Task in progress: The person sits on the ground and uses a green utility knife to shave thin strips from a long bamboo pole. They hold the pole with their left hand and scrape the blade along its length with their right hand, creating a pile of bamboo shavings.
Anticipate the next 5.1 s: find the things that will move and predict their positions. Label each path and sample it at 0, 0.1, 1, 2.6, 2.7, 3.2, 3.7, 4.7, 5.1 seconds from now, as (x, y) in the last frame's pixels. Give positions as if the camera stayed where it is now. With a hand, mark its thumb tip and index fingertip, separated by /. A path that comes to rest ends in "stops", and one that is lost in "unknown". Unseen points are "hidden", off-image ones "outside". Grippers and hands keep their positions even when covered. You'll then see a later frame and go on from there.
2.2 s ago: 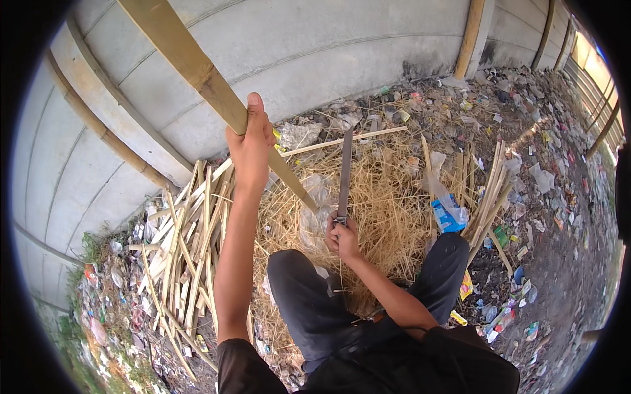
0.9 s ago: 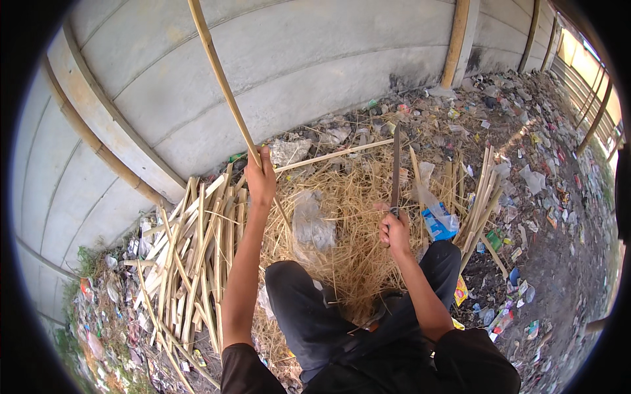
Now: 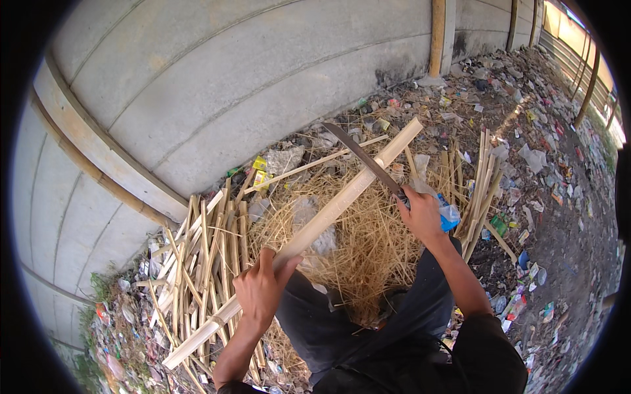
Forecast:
long split bamboo slat: (301, 241) (300, 243) (197, 262) (207, 231) (207, 232) (199, 227) (196, 237) (196, 248) (243, 254)
dark-bladed machete: (371, 164) (354, 177) (357, 214) (351, 218) stops
green utility knife: hidden hidden hidden hidden hidden hidden hidden (424, 259) (468, 181)
left hand: (298, 258)/(271, 261) (297, 262)/(271, 264) (251, 256)/(233, 245) (265, 224)/(261, 224) (266, 225)/(261, 225) (265, 228)/(257, 223) (263, 233)/(254, 230) (261, 237)/(249, 231) (284, 220)/(271, 224)
right hand: (395, 208)/(398, 192) (392, 211)/(394, 194) (361, 238)/(355, 247) (441, 234)/(440, 232) (441, 245)/(439, 243) (415, 280)/(417, 280) (420, 284)/(423, 282) (424, 261)/(425, 258) (467, 193)/(464, 180)

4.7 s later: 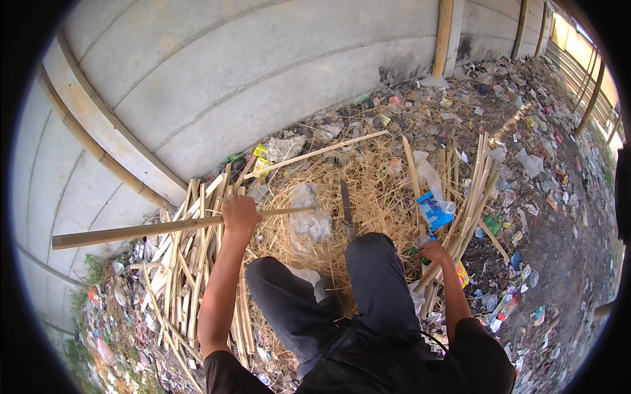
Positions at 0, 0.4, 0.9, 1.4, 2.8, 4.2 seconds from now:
long split bamboo slat: (195, 224) (242, 228) (379, 230) (369, 208) (407, 180) (389, 135)
green utility knife: (418, 252) (465, 174) (443, 133) (410, 117) (483, 116) (369, 226)
left hand: (260, 217)/(249, 210) (285, 196)/(272, 200) (340, 277)/(357, 292) (346, 262)/(360, 269) (327, 285)/(328, 283) (372, 240)/(358, 229)
right hand: (418, 254)/(419, 251) (463, 185)/(460, 173) (426, 147)/(423, 154) (395, 132)/(392, 140) (462, 114)/(462, 119) (375, 238)/(383, 215)

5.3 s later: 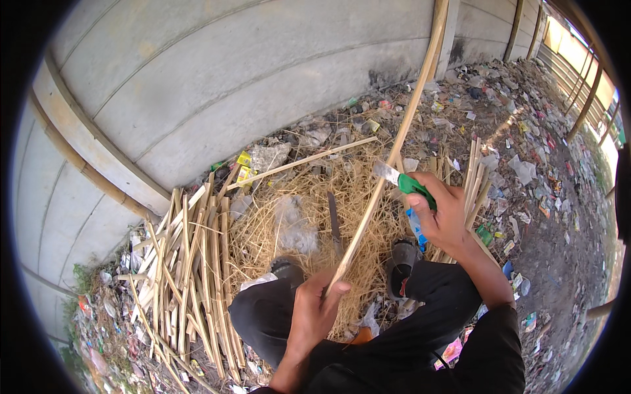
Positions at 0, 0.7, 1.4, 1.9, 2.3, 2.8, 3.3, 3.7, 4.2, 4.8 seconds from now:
long split bamboo slat: (390, 163) (365, 155) (371, 161) (371, 199) (345, 227) (350, 238) (342, 229) (348, 223) (355, 224) (351, 231)
green utility knife: (407, 184) (347, 257) (374, 207) (406, 158) (441, 153) (396, 170) (377, 187) (383, 213) (368, 234) (364, 225)
left hand: (347, 279)/(342, 271) (340, 268)/(337, 274) (335, 274)/(336, 273) (323, 310)/(323, 307) (302, 340)/(310, 339) (306, 356)/(312, 355) (336, 277)/(337, 264) (348, 258)/(351, 262) (348, 261)/(357, 261) (344, 263)/(342, 269)
right hand: (401, 197)/(406, 179) (350, 270)/(356, 247) (376, 218)/(383, 201) (404, 164)/(408, 156) (440, 135)/(426, 144) (374, 179)/(375, 185) (354, 212)/(356, 211) (382, 224)/(384, 207) (367, 245)/(376, 228) (362, 234)/(377, 221)

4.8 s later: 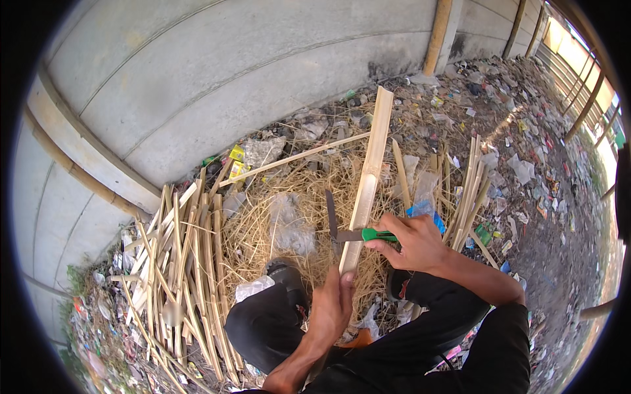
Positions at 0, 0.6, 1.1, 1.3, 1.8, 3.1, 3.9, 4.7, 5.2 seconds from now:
long split bamboo slat: (356, 238) (374, 257) (369, 251) (360, 258) (355, 262) (350, 266) (347, 272) stops
green utility knife: (371, 234) (449, 144) (421, 186) (405, 200) (384, 241) (378, 230) (373, 257) (387, 219) (376, 252)
left hand: (349, 273)/(346, 279) (357, 293)/(353, 296) (361, 296)/(364, 294) (360, 281)/(367, 275) (354, 274)/(373, 272) (354, 274)/(353, 270) (344, 278)/(359, 275) (356, 282)/(351, 282) (350, 284)/(347, 280)
right hand: (369, 244)/(384, 229) (443, 146)/(451, 147) (394, 199)/(389, 193) (377, 222)/(379, 219) (381, 255)/(388, 234) (373, 243)/(383, 225) (370, 269)/(378, 251) (384, 225)/(393, 210) (375, 260)/(382, 242)

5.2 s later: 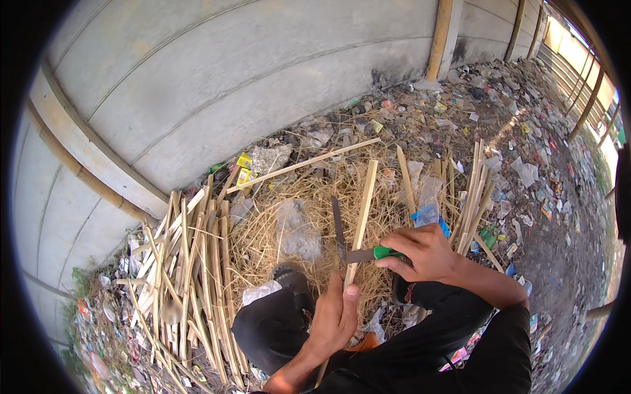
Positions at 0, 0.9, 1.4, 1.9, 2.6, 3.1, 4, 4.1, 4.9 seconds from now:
green utility knife: (381, 253) (418, 193) (368, 261) (395, 201) (386, 235) (367, 269) (380, 231) (404, 187) (360, 279)
left hand: (355, 284)/(352, 281) (361, 287)/(360, 288) (353, 281)/(357, 287) (357, 286)/(359, 294) (333, 277)/(357, 292) (372, 291)/(357, 271) (366, 284)/(342, 274) (370, 289)/(348, 280) (372, 294)/(362, 283)
right hand: (379, 260)/(386, 243) (406, 205)/(414, 197) (366, 274)/(374, 258) (388, 213)/(397, 199) (384, 245)/(388, 228) (366, 281)/(369, 263) (377, 239)/(384, 223) (399, 196)/(407, 183) (361, 289)/(363, 271)

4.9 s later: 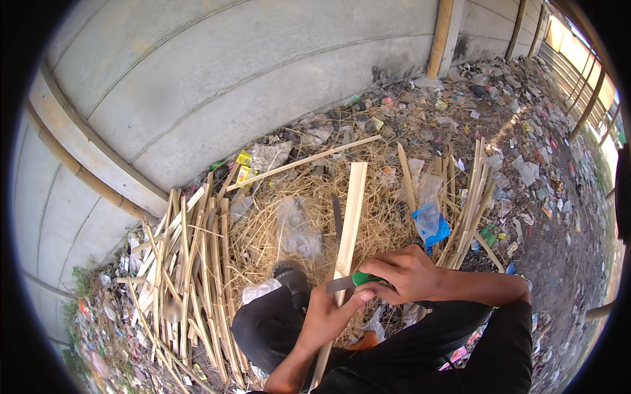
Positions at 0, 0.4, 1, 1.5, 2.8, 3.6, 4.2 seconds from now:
long split bamboo slat: (341, 276) (340, 279) (355, 289) (339, 276) (341, 276) (345, 280) (346, 284)
green utility knife: (360, 279) (364, 267) (444, 151) (359, 282) (358, 281) (382, 245) (385, 225)
left hand: (372, 293)/(362, 282) (366, 286)/(349, 273) (377, 300)/(359, 290) (371, 294)/(347, 270) (376, 295)/(349, 273) (375, 292)/(356, 271) (373, 290)/(360, 287)
right hand: (361, 289)/(363, 270) (364, 278)/(368, 259) (432, 159)/(438, 154) (361, 292)/(363, 274) (359, 297)/(361, 275) (378, 257)/(384, 241) (382, 233)/(387, 219)

